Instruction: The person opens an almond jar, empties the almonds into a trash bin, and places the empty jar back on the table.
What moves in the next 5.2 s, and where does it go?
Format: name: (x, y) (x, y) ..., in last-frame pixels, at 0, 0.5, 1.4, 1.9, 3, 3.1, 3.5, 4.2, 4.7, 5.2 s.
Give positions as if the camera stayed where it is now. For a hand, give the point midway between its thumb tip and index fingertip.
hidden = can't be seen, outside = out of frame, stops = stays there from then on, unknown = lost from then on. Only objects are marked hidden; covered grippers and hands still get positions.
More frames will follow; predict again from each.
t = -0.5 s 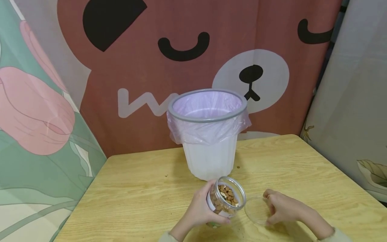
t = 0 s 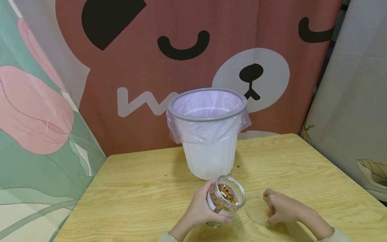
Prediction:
right hand: (271, 224) (270, 222) (260, 190) (260, 171) (258, 140) (259, 138) (259, 126) (251, 113) (246, 110) (243, 112)

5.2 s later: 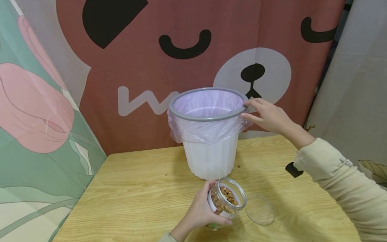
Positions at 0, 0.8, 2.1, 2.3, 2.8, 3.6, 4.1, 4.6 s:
clear plastic jar: (225, 202) (225, 202) (218, 188) (219, 186) (218, 183) (217, 180) (213, 174) (210, 166)
brown almonds: (224, 200) (224, 200) (218, 187) (218, 186) (217, 182) (216, 179) (213, 173) (210, 165)
left hand: (227, 202) (228, 202) (223, 188) (223, 186) (221, 183) (221, 180) (217, 174) (213, 166)

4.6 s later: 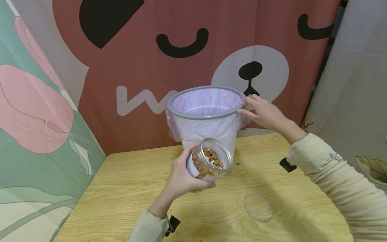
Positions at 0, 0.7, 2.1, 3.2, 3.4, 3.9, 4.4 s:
clear plastic jar: (207, 163) (198, 146) (189, 125) (183, 106) (182, 102) (180, 99) (179, 95)
brown almonds: (207, 163) (199, 146) (189, 124) (183, 106) (183, 103) (181, 101) (179, 97)
left hand: (211, 164) (201, 148) (191, 125) (186, 103) (185, 100) (183, 97) (181, 92)

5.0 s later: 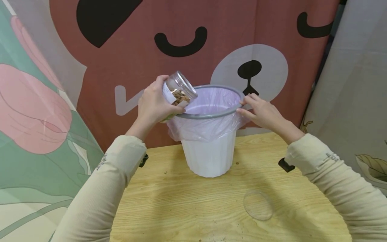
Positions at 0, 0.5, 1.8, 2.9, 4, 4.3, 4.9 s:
brown almonds: (178, 97) (177, 97) (180, 100) (183, 102) stops

